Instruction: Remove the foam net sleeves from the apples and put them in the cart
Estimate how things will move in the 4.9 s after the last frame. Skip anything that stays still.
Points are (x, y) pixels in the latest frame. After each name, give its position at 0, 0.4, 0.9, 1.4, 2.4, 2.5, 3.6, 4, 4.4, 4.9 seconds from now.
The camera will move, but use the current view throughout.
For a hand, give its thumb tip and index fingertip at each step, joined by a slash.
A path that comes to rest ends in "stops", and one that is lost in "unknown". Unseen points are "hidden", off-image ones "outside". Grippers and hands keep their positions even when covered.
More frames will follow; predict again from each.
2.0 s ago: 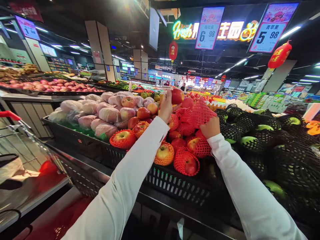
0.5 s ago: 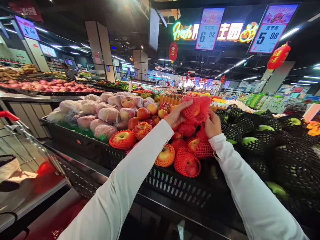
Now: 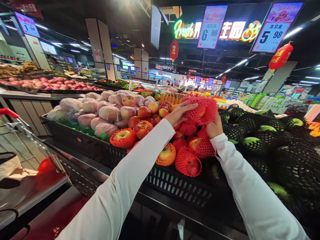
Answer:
red apple: (199, 111) (200, 112) (199, 110) (199, 112) (200, 109) (202, 107) (163, 106) (166, 109) (167, 110) (162, 107)
red foam net sleeve: (203, 110) (203, 112) (200, 109) (200, 110) (201, 108) (204, 106) (165, 106) (167, 107) (167, 108) (162, 106)
left hand: (198, 105)/(198, 104) (196, 102)/(198, 104) (195, 101)/(189, 101) (200, 109)/(193, 103) (194, 101)/(193, 104) (196, 101)/(201, 108) (160, 109)/(156, 97) (168, 112)/(163, 110) (168, 107)/(162, 108) (161, 103)/(159, 102)
right hand: (202, 113)/(202, 106) (202, 117)/(201, 112) (209, 110)/(205, 108) (198, 120)/(202, 105) (198, 118)/(214, 102) (201, 117)/(226, 96) (198, 116)/(219, 94) (196, 116)/(218, 94) (197, 116)/(215, 94) (196, 119)/(201, 105)

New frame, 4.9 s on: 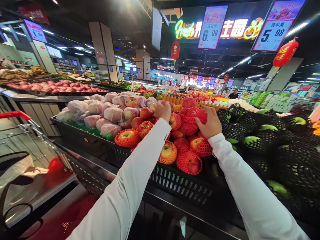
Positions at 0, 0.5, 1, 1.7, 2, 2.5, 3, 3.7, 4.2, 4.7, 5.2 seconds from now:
red apple: (163, 108) (162, 115) stops
red foam net sleeve: (163, 107) (162, 115) stops
red apple: (146, 113) (146, 113) (145, 115) (171, 109) (188, 106) (187, 105) (185, 106) (192, 111) (192, 114) (186, 110) (188, 112)
red foam net sleeve: hidden hidden hidden (201, 115) (199, 116) (198, 116) (203, 114) (200, 116) (198, 117) (195, 115) (195, 114)
left hand: (163, 104)/(160, 103) (146, 110)/(140, 107) (151, 110)/(145, 106) unknown
right hand: (196, 119)/(202, 105) (197, 124)/(194, 115) (198, 126)/(196, 119) (201, 125)/(198, 124) (201, 126)/(195, 122) (200, 123)/(193, 118) (202, 114)/(205, 110) (194, 124)/(203, 109) (195, 127)/(199, 108) (195, 123)/(199, 105) (200, 119)/(202, 117)

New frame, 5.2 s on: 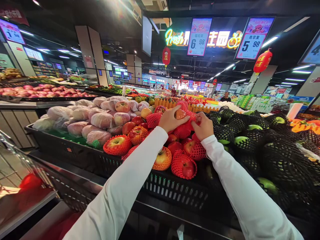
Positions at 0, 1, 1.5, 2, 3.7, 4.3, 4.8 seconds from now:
red apple: (181, 115) (178, 112) (176, 111) (181, 112) (197, 111) (194, 115) (189, 109)
red foam net sleeve: (188, 117) (187, 117) (186, 115) (187, 111) (198, 111) (199, 115) (189, 108)
left hand: (189, 118)/(182, 106) (184, 112)/(177, 109) (180, 106)/(175, 105) unknown
right hand: (192, 121)/(194, 120) (187, 127)/(190, 126) (186, 126)/(190, 127) (184, 128)/(183, 127) (204, 112)/(198, 111) (208, 109)/(201, 118) (193, 115)/(192, 119)

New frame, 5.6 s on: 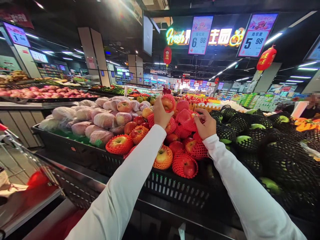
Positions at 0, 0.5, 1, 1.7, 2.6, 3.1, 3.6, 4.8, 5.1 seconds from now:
red apple: (167, 104) (186, 118) (189, 120) (166, 125) stops
red foam net sleeve: (169, 102) (189, 118) (190, 119) (168, 125) (168, 125) (168, 125) (168, 125) (168, 125) hidden
red foam net sleeve: (192, 123) (220, 112) (211, 117) (197, 115) (188, 111) (196, 111) (195, 115) (197, 117) (194, 117)
red and yellow apple: (176, 147) (176, 147) (176, 147) (176, 147) (176, 147) (178, 146) (178, 146) (175, 104) (177, 107)
left hand: (171, 112)/(164, 98) (183, 126)/(187, 113) (186, 128)/(189, 113) (165, 111)/(161, 108) (175, 153)/(183, 145) (175, 152)/(183, 144) (174, 154)/(183, 143) (170, 97)/(175, 99) (181, 106)/(182, 105)
right hand: (194, 116)/(194, 111) (208, 113)/(218, 102) (200, 116)/(205, 108) (204, 119)/(197, 111) (198, 116)/(197, 121) (204, 112)/(200, 117) (202, 113)/(199, 114) (199, 120)/(204, 116) (197, 122)/(200, 117)

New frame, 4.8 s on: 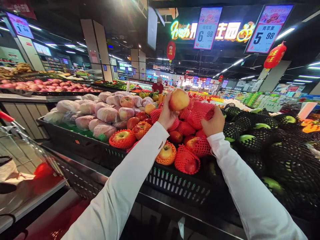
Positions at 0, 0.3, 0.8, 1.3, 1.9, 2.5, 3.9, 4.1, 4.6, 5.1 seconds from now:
red foam net sleeve: (201, 114) (198, 114) (200, 119) (198, 120) (199, 116) (197, 112) (196, 109) (194, 111) (196, 117) (197, 121)
red and yellow apple: (179, 100) (181, 103) (191, 113) (186, 111) (187, 111) (192, 114) (200, 111) (198, 113) (193, 116) (193, 120)
left hand: (175, 92)/(179, 95) (185, 103)/(186, 101) (197, 118)/(193, 111) (194, 120)/(182, 109) (189, 121)/(185, 105) (191, 121)/(193, 105) (196, 123)/(190, 109) (196, 123)/(190, 106) (194, 127)/(197, 105) (194, 134)/(196, 110)
right hand: (203, 117)/(208, 113) (201, 119)/(204, 115) (192, 123)/(192, 116) (197, 116)/(195, 114) (190, 120)/(194, 108) (183, 122)/(196, 107) (193, 113)/(204, 108) (188, 116)/(201, 110) (201, 109)/(198, 111) (198, 113)/(197, 115)

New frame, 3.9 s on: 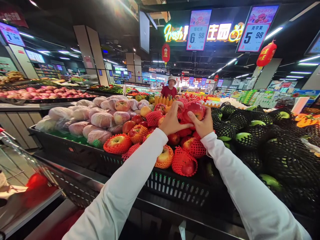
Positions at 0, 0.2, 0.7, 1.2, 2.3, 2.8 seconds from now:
red foam net sleeve: (190, 110) (188, 112) (191, 118) (193, 121) (189, 109) (192, 111)
red and yellow apple: (194, 112) (192, 114) (187, 117) (188, 121) (188, 115) (190, 115)
left hand: (191, 124)/(184, 110) (191, 124)/(184, 107) (190, 127)/(191, 106) (190, 135)/(191, 111) (188, 124)/(187, 104) (179, 108)/(182, 109)
right hand: (187, 113)/(199, 108) (182, 117)/(195, 110) (195, 110)/(193, 111) (193, 113)/(192, 115) (181, 120)/(193, 107) (182, 119)/(201, 103)

